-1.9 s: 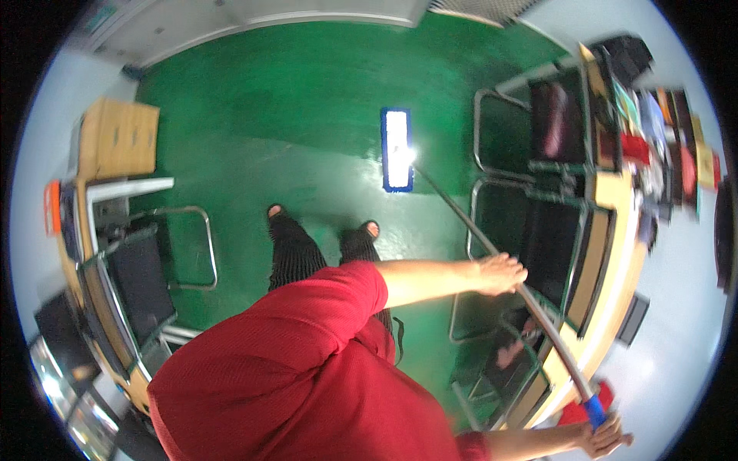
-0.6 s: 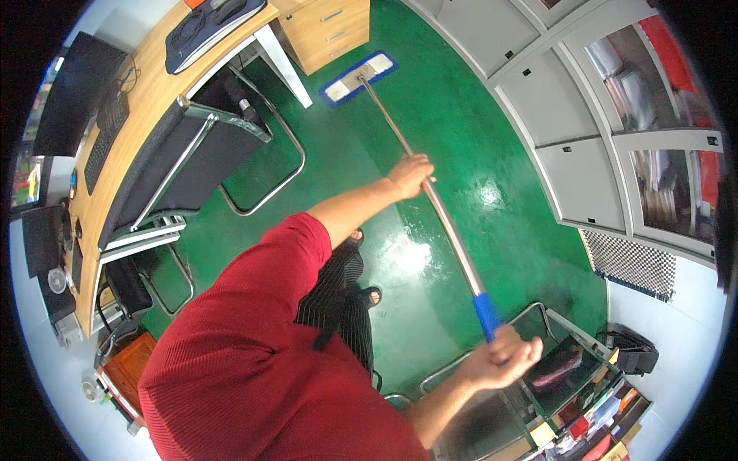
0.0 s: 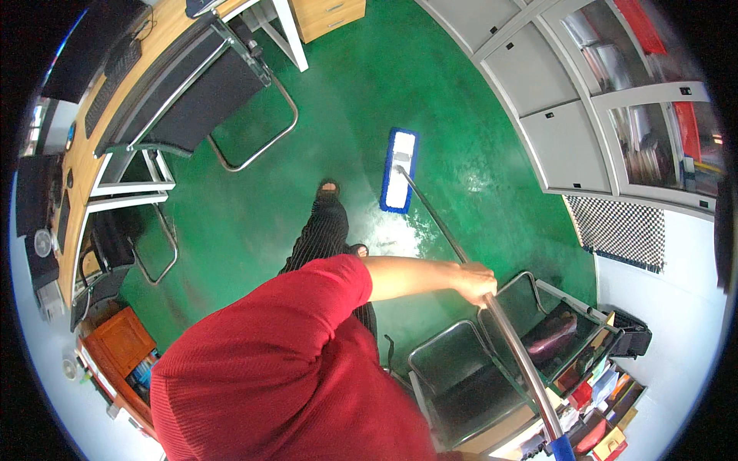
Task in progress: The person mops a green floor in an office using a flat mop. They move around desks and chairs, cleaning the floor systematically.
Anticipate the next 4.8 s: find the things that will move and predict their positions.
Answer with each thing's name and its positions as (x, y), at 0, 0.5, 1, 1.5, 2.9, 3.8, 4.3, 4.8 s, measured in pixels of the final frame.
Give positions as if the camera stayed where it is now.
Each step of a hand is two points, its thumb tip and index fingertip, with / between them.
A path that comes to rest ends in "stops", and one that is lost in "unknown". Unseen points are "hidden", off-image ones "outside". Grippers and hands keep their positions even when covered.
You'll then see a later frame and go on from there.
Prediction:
flat mop with steel pole and blue-white head: (454, 245) (408, 186) (372, 69) (367, 151) (405, 412) (246, 273) (245, 257) (236, 208)
left hand: (480, 307)/(479, 296) (417, 177)/(399, 176) (398, 78)/(384, 90) (396, 148)/(377, 150) (389, 430)/(391, 427) (258, 301)/(257, 294) (246, 273)/(247, 270) (229, 186)/(234, 173)
right hand: outside (576, 381)/(602, 360) (636, 248)/(653, 254) (587, 387)/(629, 360) outside (331, 443)/(335, 438) (274, 390)/(282, 378) (245, 270)/(253, 259)

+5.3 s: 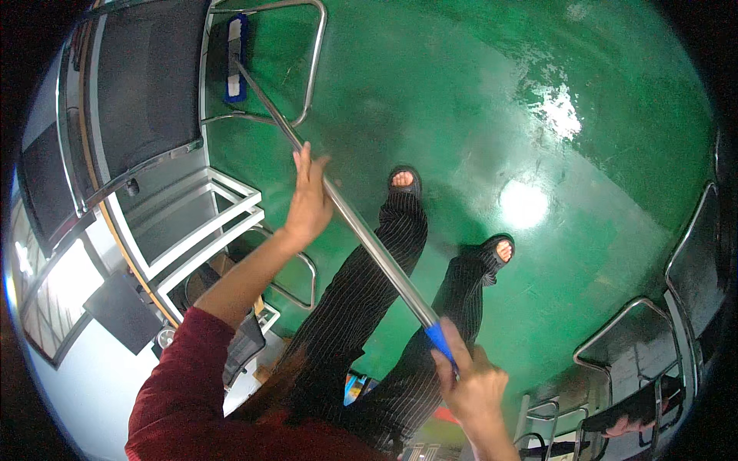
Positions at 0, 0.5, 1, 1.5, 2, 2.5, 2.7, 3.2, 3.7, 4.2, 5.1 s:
flat mop with steel pole and blue-white head: (331, 190) (271, 162) (299, 191) (253, 235) (154, 298) (189, 291) (195, 304) (363, 441) (274, 357) (205, 294) (209, 321)
left hand: (329, 187)/(325, 158) (264, 149)/(264, 130) (312, 168)/(308, 140) (381, 233)/(378, 203) (342, 342)/(317, 326) (276, 216)/(275, 203) (350, 296)/(348, 282) outside/(453, 451) (349, 377)/(348, 366) (231, 257)/(227, 239) (236, 280)/(234, 268)
right hand: (437, 355)/(446, 322) (332, 262)/(334, 225) (423, 377)/(431, 339) outside unknown

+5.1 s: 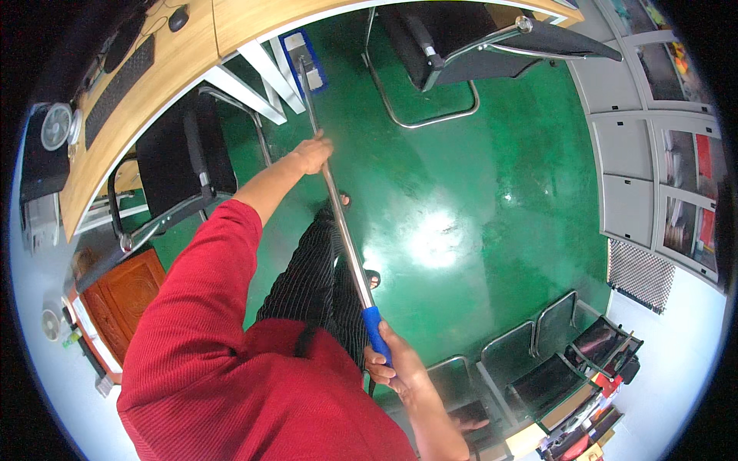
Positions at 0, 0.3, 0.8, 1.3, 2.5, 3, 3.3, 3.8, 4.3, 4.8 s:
flat mop with steel pole and blue-white head: (329, 184) (364, 248) (481, 329) (525, 287) (484, 440) (471, 413) (433, 366) (365, 331) (396, 454) outside
left hand: (315, 165)/(325, 156) (351, 224)/(356, 212) (476, 309)/(471, 301) (506, 268)/(507, 263) (470, 422)/(470, 417) (444, 426)/(447, 424) (414, 378)/(418, 375) (348, 277)/(350, 267) (383, 423)/(386, 423) (396, 448)/(396, 445)
right hand: (384, 321)/(370, 327) (423, 388)/(408, 392) outside/(510, 451) (530, 426)/(542, 416) outside outside outside (422, 454)/(427, 448) outside outside

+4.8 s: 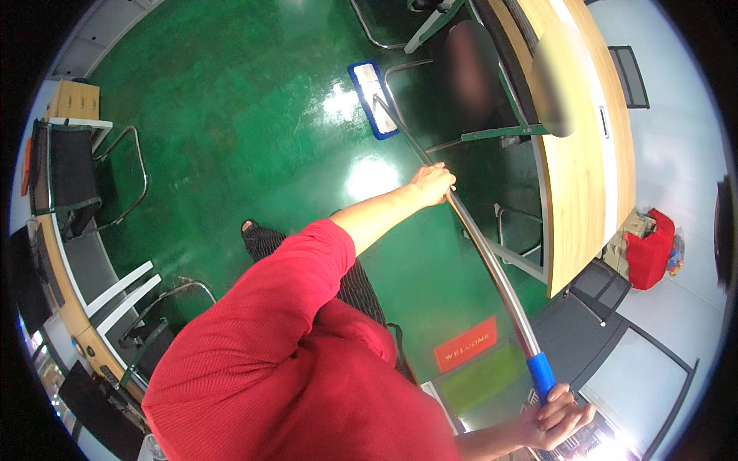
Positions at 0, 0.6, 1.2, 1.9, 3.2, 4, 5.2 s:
flat mop with steel pole and blue-white head: (455, 204) (379, 284) (220, 342) (179, 377) (524, 333) (363, 383) (504, 382)
left hand: (449, 190)/(442, 189) (411, 302)/(414, 295) (243, 308)/(242, 303) (191, 317)/(193, 323) (515, 295)/(509, 294) (355, 363)/(354, 359) (495, 362)/(497, 360)
right hand: (574, 419)/(591, 404) outside outside outside (579, 447)/(571, 447) (504, 415)/(505, 408) outside

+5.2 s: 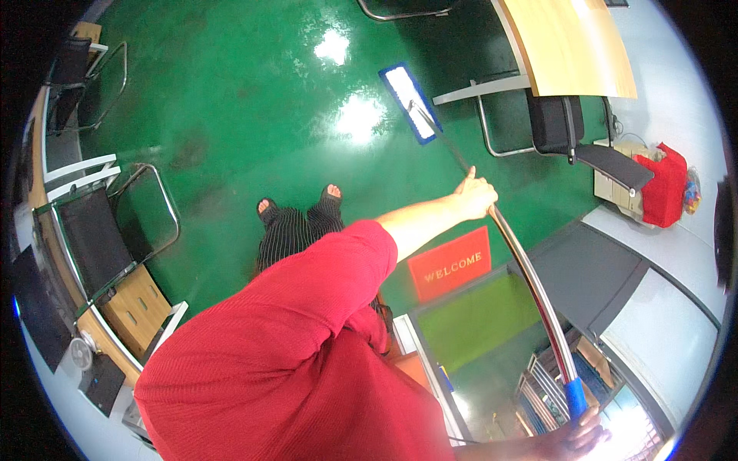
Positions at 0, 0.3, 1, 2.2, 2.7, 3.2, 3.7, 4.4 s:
flat mop with steel pole and blue-white head: (499, 221) (411, 194) (238, 235) (161, 220) (175, 212) (161, 222) (166, 217) (152, 228)
left hand: (480, 211)/(484, 207) (445, 229)/(442, 224) (235, 236)/(232, 231) (160, 230)/(151, 220) (181, 222)/(178, 209) (163, 235)/(159, 221) (206, 223)/(201, 206) (171, 228)/(168, 214)
right hand: (603, 430)/(592, 436) (630, 380)/(628, 391) (414, 250)/(415, 237) (181, 212)/(180, 207) (221, 208)/(217, 199) (187, 217)/(184, 209) (243, 207)/(244, 197) (170, 231)/(173, 217)

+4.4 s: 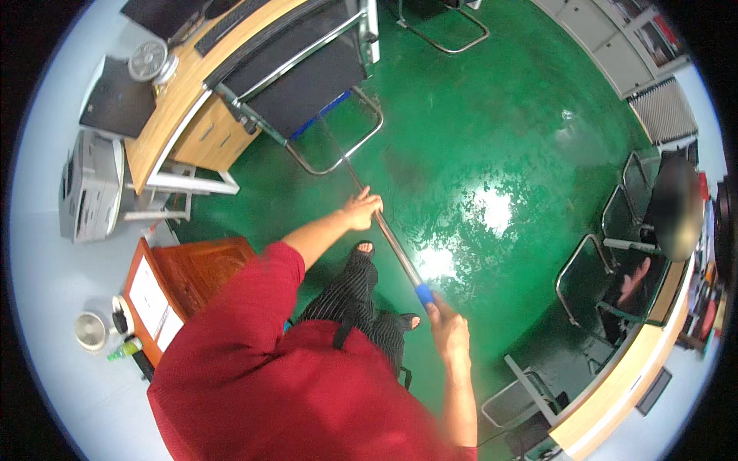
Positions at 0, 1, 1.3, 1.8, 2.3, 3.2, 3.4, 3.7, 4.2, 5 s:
flat mop with steel pole and blue-white head: (379, 219) (394, 325) (360, 320) (288, 268) (278, 240) (337, 275) (382, 299) (373, 288) (358, 292) (252, 243)
left hand: (366, 219)/(379, 211) (432, 353)/(429, 348) (396, 347)/(395, 343) (310, 254)/(307, 245) (302, 235)/(302, 227) (353, 263)/(354, 253) (390, 276)/(395, 263) (431, 291)/(441, 278) (414, 297)/(419, 293) (273, 239)/(271, 232)
right hand: (432, 308)/(436, 296) outside outside (353, 401)/(345, 390) (302, 359)/(322, 330) (400, 409)/(408, 381) (464, 435)/(471, 408) outside/(492, 449) outside/(501, 449) (303, 300)/(315, 275)

